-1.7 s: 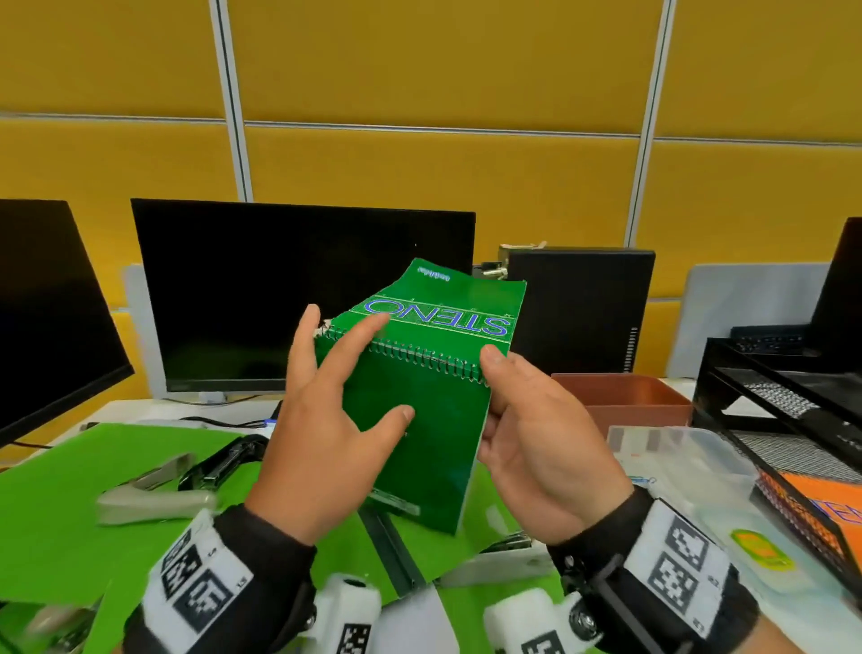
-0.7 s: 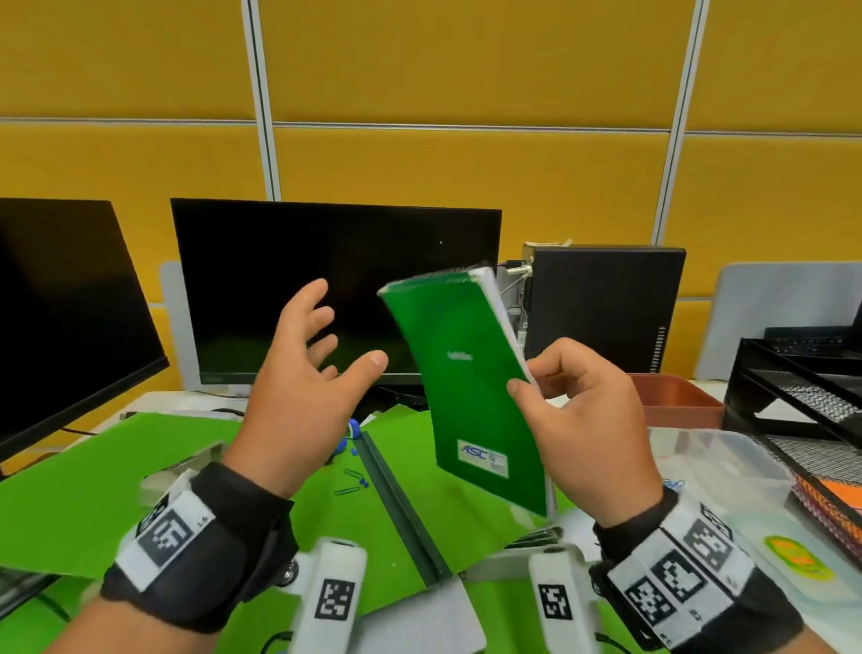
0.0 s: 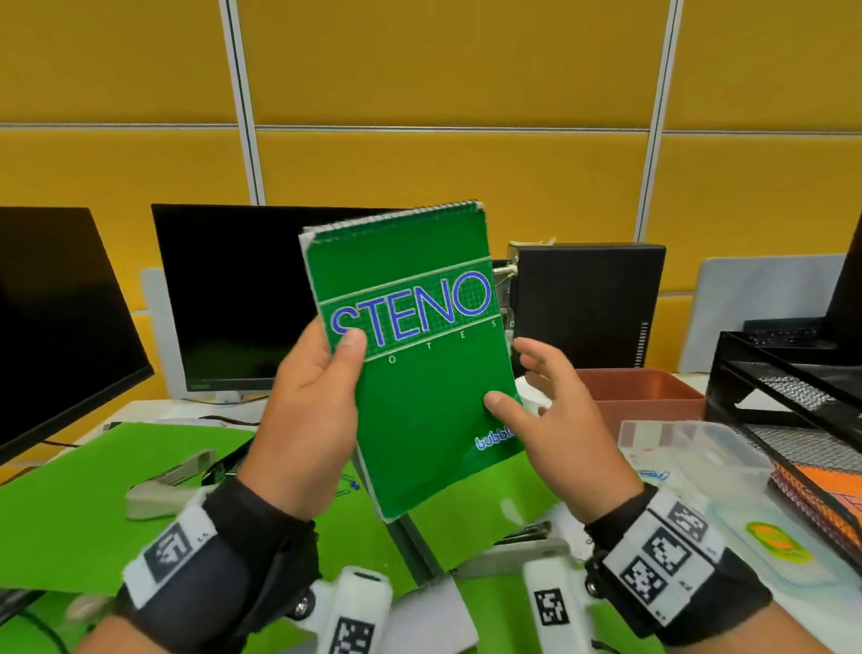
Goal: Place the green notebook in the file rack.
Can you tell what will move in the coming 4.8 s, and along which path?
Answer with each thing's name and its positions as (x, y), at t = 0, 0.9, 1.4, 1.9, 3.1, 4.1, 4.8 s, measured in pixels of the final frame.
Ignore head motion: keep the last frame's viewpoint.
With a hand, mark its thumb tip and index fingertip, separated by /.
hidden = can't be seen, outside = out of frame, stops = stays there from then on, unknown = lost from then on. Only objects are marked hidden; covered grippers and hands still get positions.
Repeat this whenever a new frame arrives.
green steno notebook: (418, 357) (671, 435) (833, 492) outside outside outside outside
orange steno notebook: (835, 491) (835, 491) (835, 491) (835, 491) hidden outside outside
left hand: (359, 328)/(376, 295) (631, 485)/(634, 454) (782, 521)/(786, 496) outside outside outside outside
right hand: (490, 393)/(502, 346) (743, 470)/(734, 435) outside outside outside outside outside

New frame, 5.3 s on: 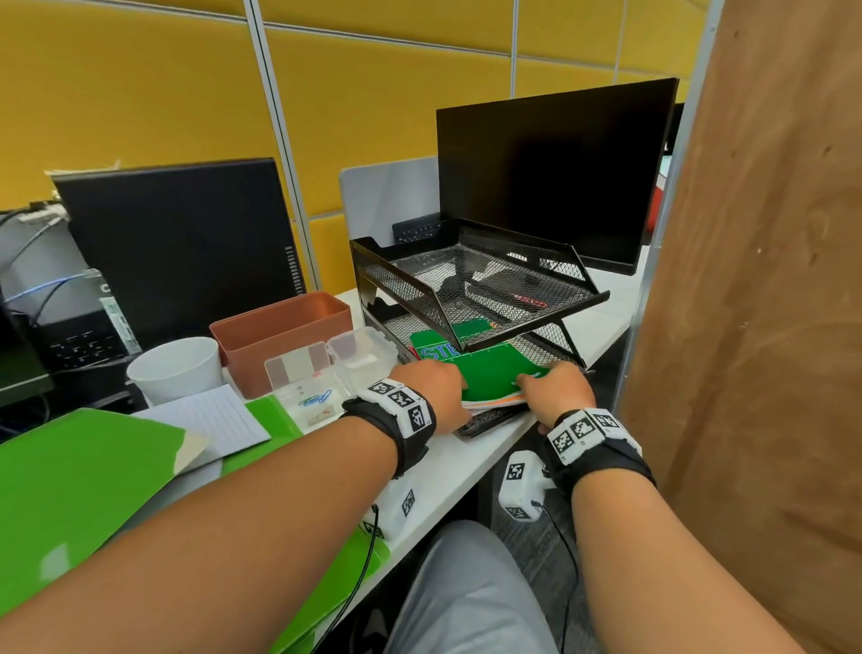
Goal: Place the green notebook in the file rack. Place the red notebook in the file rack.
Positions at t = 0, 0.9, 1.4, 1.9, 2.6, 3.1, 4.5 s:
green steno notebook: (481, 364) (477, 360) (478, 358) (484, 363) (479, 366) (440, 379) (440, 379)
left hand: (466, 410)/(461, 388) (465, 406)/(459, 385) (468, 403)/(463, 375) (480, 411)/(472, 382) (480, 415)/(461, 403) (416, 367)/(411, 374) outside
right hand: (518, 376)/(535, 388) (509, 378)/(532, 367) (510, 371)/(530, 354) (515, 380)/(533, 356) (510, 382)/(549, 345) (436, 387)/(463, 408) outside

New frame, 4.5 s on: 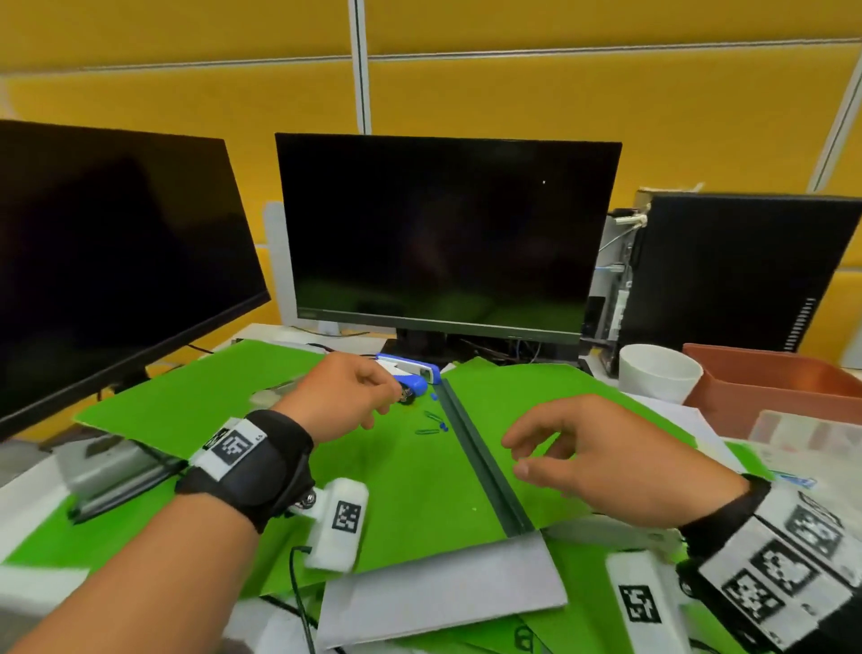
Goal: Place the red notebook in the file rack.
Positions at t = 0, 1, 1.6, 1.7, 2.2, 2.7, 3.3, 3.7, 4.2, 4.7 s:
blue paper clip: (432, 417) hidden (718, 361) hidden hidden hidden hidden hidden hidden hidden
left hand: (399, 385)/(399, 396) (399, 400)/(407, 406) (628, 385)/(625, 399) (671, 394)/(663, 406) (787, 419)/(783, 434) (711, 379)/(711, 396) (406, 395)/(405, 402) (426, 433)/(411, 424) (424, 437)/(423, 431) (410, 400)/(402, 390)
right hand: (507, 466)/(499, 452) (440, 423)/(443, 423) (706, 351)/(700, 352) (778, 353)/(773, 357) outside outside (476, 389)/(478, 387) (441, 408)/(455, 402) (438, 423)/(450, 412) (433, 433)/(450, 416)

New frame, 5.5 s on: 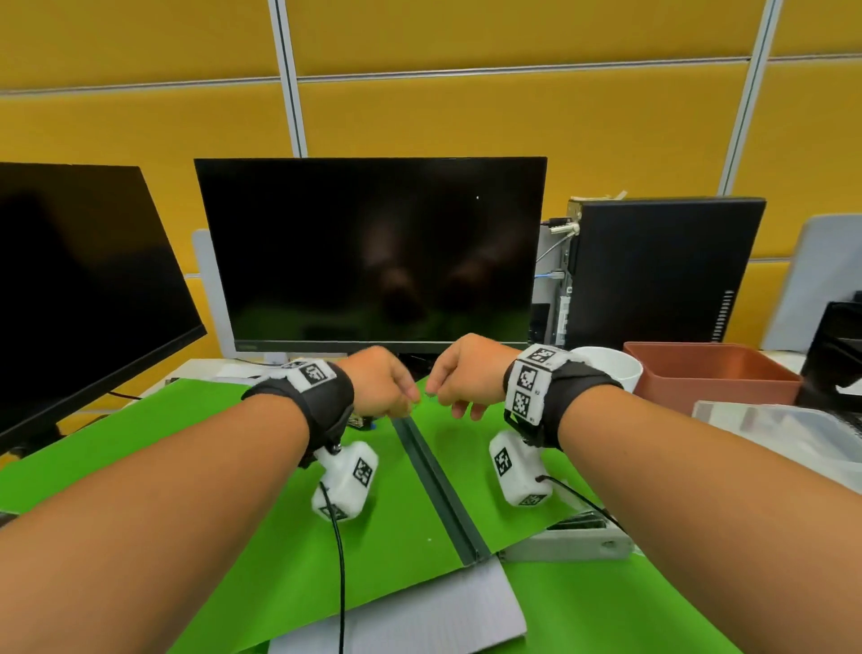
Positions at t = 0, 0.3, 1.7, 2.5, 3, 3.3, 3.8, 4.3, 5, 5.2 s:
black stapler: hidden hidden hidden (318, 411) (318, 417) (338, 379) (499, 340) (693, 324) (686, 355) hidden
dark paper clip: (476, 387) (514, 356) hidden hidden hidden hidden hidden hidden hidden hidden
left hand: (404, 411)/(413, 404) (505, 365)/(510, 359) (511, 348)/(503, 352) (289, 426)/(269, 418) (286, 422)/(274, 430) (320, 378)/(306, 391) (491, 314)/(492, 321) (668, 325)/(683, 324) (656, 373)/(655, 379) (661, 375)/(658, 379)
right hand: (444, 397)/(435, 395) (517, 358)/(515, 348) (668, 358)/(678, 365) (360, 420)/(362, 404) (348, 431)/(364, 425) (363, 398)/(363, 405) (502, 338)/(482, 320) (659, 340)/(657, 326) (683, 366)/(666, 361) (689, 362)/(682, 359)

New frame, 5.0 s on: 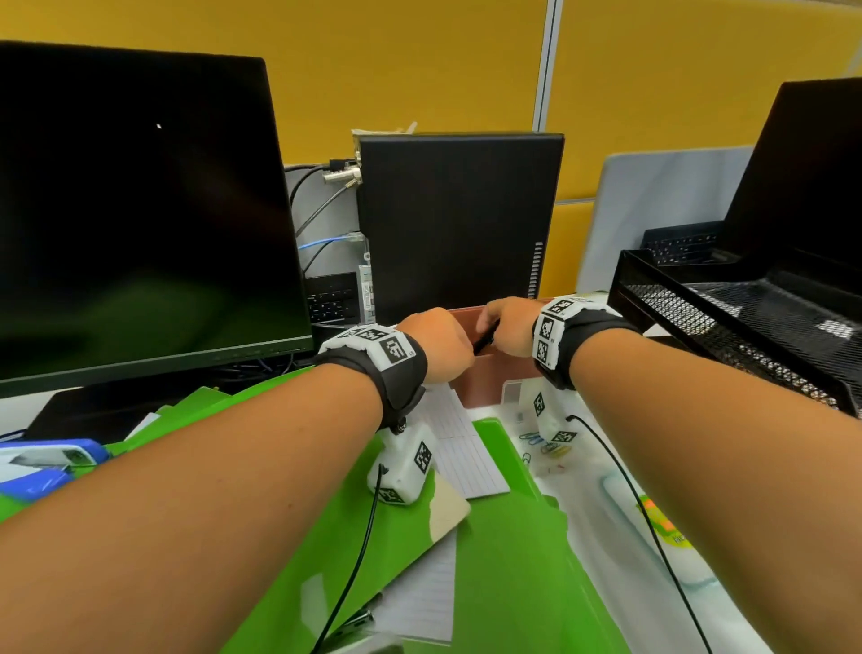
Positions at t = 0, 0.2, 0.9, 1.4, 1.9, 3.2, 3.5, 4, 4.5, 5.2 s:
beige stapler: outside outside outside outside outside outside (254, 372) (494, 322) (518, 313) (530, 342)
left hand: (463, 355)/(465, 360) (468, 357)/(467, 360) (205, 364)/(211, 380) outside outside outside (259, 417)/(271, 317) (481, 352)/(481, 299) (504, 329)/(492, 314) (499, 324)/(500, 326)
right hand: (495, 337)/(480, 332) (500, 332)/(496, 327) (251, 339)/(252, 348) outside outside (7, 566)/outside (294, 419)/(272, 318) (511, 328)/(559, 262) (550, 360)/(567, 330) (518, 348)/(532, 319)

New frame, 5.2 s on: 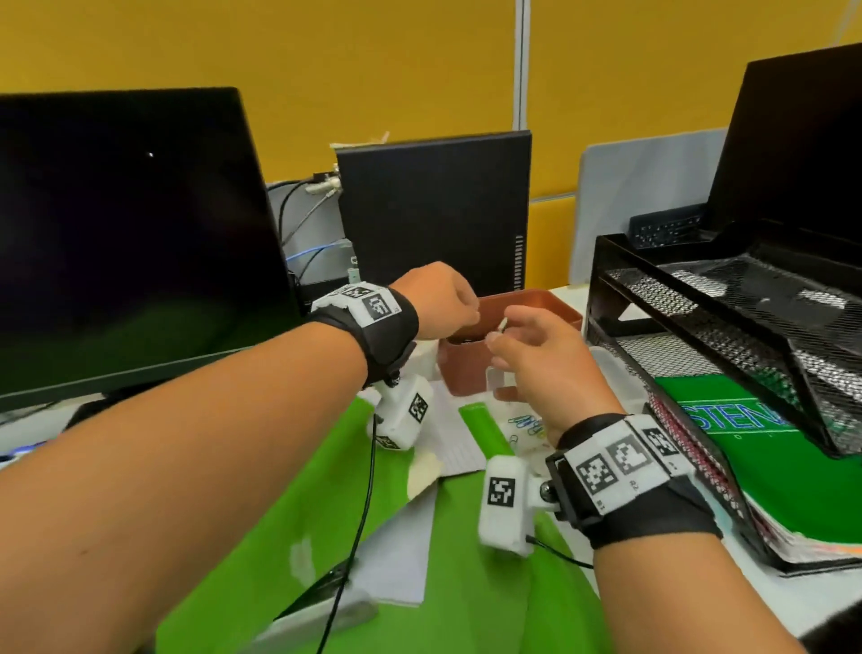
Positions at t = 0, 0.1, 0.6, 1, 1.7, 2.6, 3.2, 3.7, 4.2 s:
left hand: (476, 312)/(478, 314) (449, 314)/(456, 322) outside/(2, 408) outside outside outside outside outside (45, 446)/(43, 448)
right hand: (489, 331)/(505, 304) (468, 322)/(484, 293) (31, 419)/(63, 350) outside/(23, 459) (54, 516)/(64, 490) outside outside outside (84, 456)/(53, 467)

